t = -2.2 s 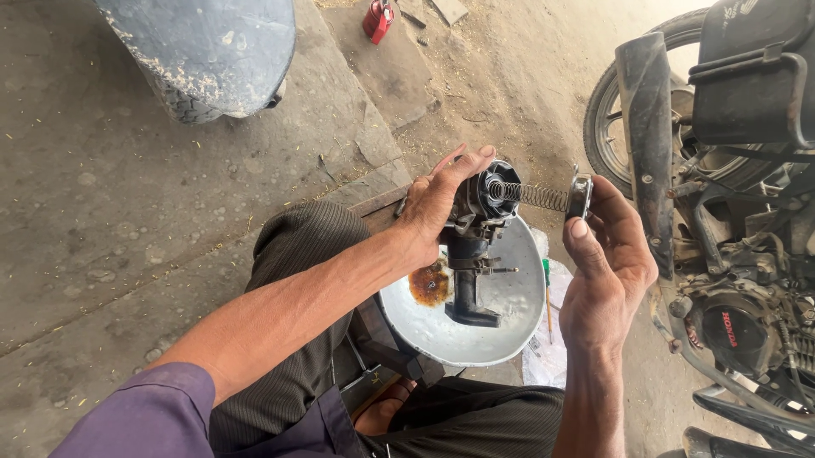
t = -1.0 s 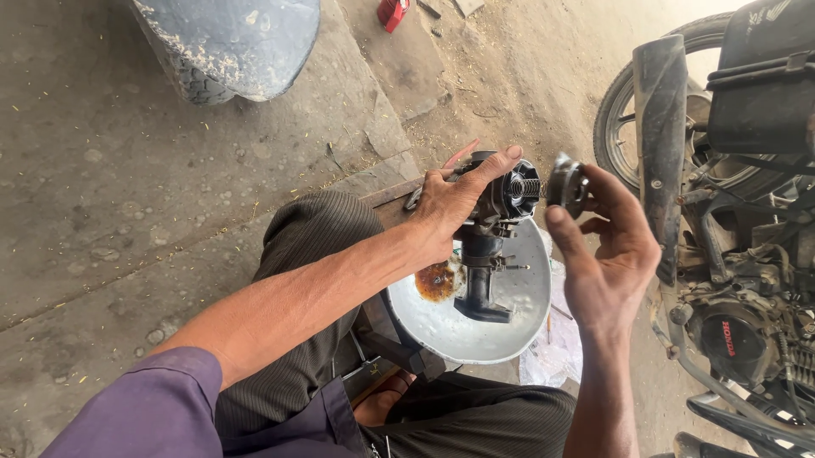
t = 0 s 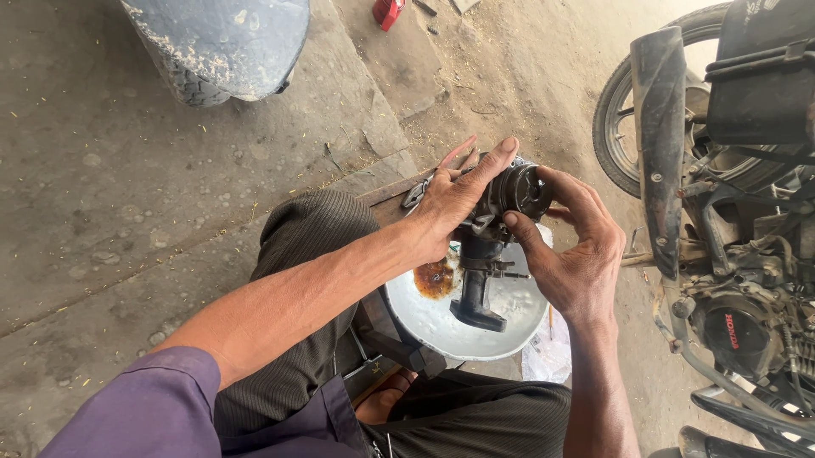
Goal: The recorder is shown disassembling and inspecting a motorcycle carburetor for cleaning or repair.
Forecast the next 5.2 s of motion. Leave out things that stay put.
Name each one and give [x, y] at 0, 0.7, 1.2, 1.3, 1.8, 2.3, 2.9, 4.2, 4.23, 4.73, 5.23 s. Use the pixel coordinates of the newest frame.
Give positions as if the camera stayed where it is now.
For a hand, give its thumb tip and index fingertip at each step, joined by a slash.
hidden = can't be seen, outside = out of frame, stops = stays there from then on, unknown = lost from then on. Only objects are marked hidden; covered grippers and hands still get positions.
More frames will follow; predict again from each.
motorcycle carburetor body: [483, 237] [481, 221] [466, 205] [468, 209] [475, 220] [479, 227] [478, 228] [467, 201] [467, 202] [477, 232] [472, 230]
round metal carburetor cap: [526, 191] [507, 170] [483, 157] [486, 163] [502, 186] [508, 194] [506, 195] [484, 159] [483, 159] [515, 214] [521, 222]
small cap screw: hidden hidden hidden hidden [524, 238] [522, 222] [511, 225] hidden hidden hidden hidden
small cap screw: hidden hidden hidden hidden hidden hidden hidden hidden hidden [556, 200] [521, 193]
left hand: [506, 153]/[471, 147] [498, 172]/[493, 166] [485, 156]/[487, 158] [483, 160]/[485, 163] [499, 178]/[500, 179] [508, 190]/[495, 181] [509, 192]/[492, 175] [482, 150]/[489, 156] [480, 151]/[487, 157] [508, 209]/[496, 162] [517, 226]/[474, 141]
right hand: [509, 219]/[541, 168] [550, 215]/[562, 190] [436, 288]/[427, 284] [436, 283]/[427, 283] [521, 248]/[529, 241] [523, 230]/[531, 218] [515, 232]/[522, 223] [422, 262]/[419, 254] [423, 259]/[419, 255] [559, 213]/[560, 200] [530, 202]/[528, 191]

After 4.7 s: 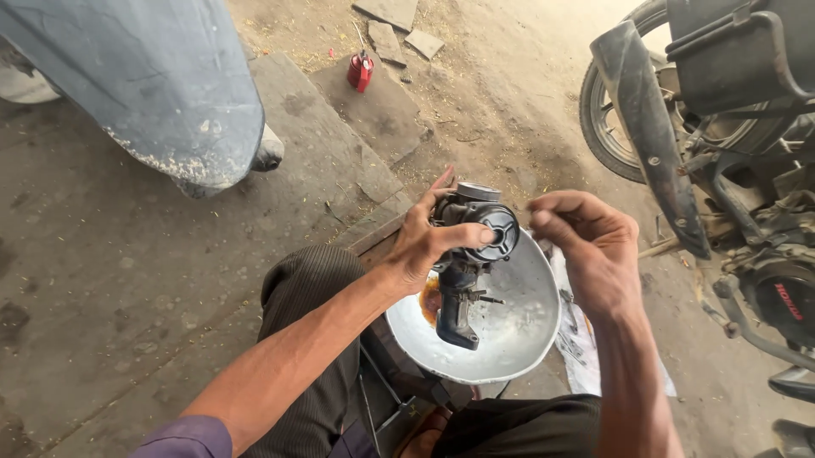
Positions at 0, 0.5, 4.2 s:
small cap screw: [526, 210] [488, 214] hidden
left hand: [477, 233]/[467, 189] [492, 245]/[443, 176] [451, 230]/[445, 228]
right hand: [532, 221]/[529, 208] [498, 220]/[494, 210] [513, 332]/[527, 308]

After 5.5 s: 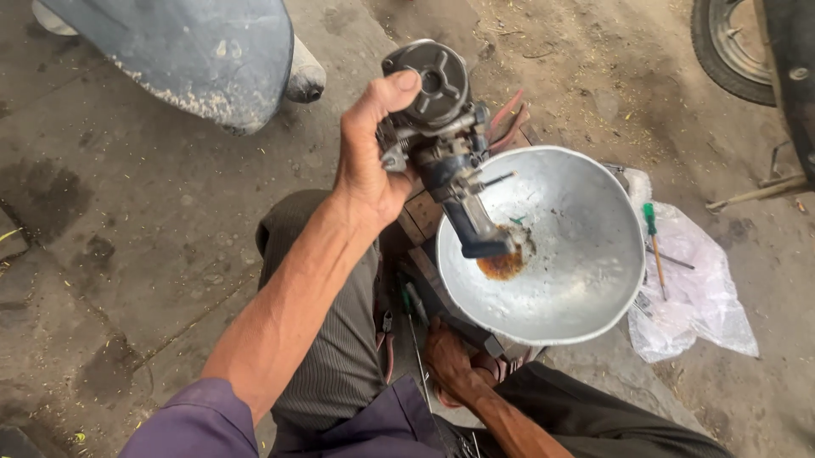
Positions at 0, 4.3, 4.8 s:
motorcycle carburetor body: [442, 146] [438, 109] [437, 138]
round metal carburetor cap: [429, 83] [494, 112] [478, 100]
left hand: [400, 86]/[439, 83] [486, 132]/[415, 37] [475, 104]/[405, 70]

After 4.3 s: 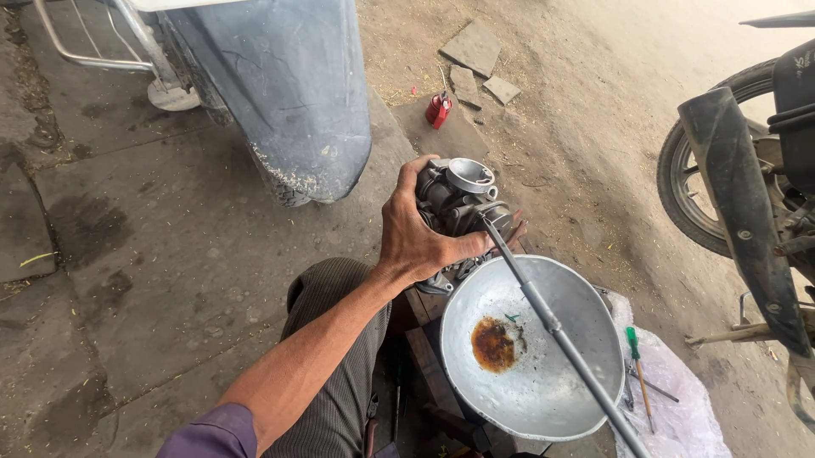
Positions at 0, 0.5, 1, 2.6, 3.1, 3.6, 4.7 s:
motorcycle carburetor body: [452, 214] [445, 235] [440, 242] [447, 248] [449, 255] [446, 250] [433, 192]
round metal carburetor cap: [494, 224] [481, 213] [470, 209] [480, 218] [478, 222] [473, 219] [466, 202]
long T-handle screwdriver: hidden hidden [648, 225] [624, 217] hidden hidden [525, 342]
left hand: [487, 237]/[443, 162] [480, 216]/[426, 181] [469, 208]/[429, 196] [472, 215]/[435, 200] [473, 216]/[446, 208] [468, 216]/[439, 204] [467, 216]/[412, 141]

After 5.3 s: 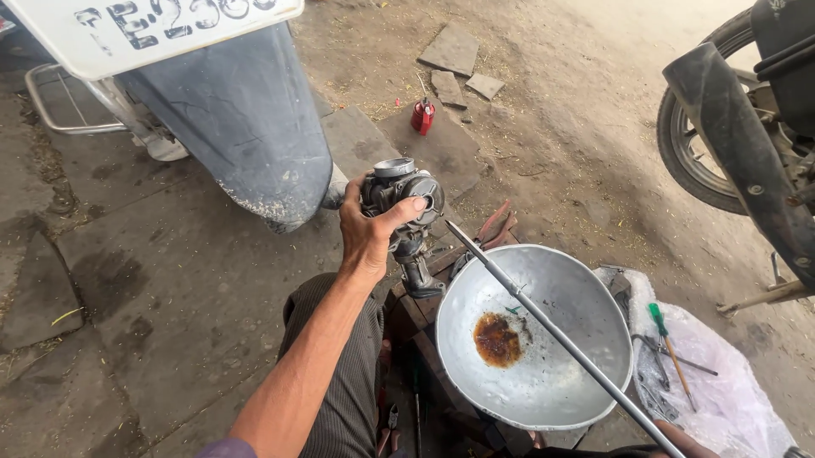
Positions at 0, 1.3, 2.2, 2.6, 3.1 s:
motorcycle carburetor body: [402, 219] [410, 220] [419, 239] stops
long T-handle screwdriver: [567, 341] hidden [608, 127] [600, 127] [585, 125]
left hand: [416, 202]/[390, 173] [423, 209]/[394, 172] [417, 195]/[417, 198] stops

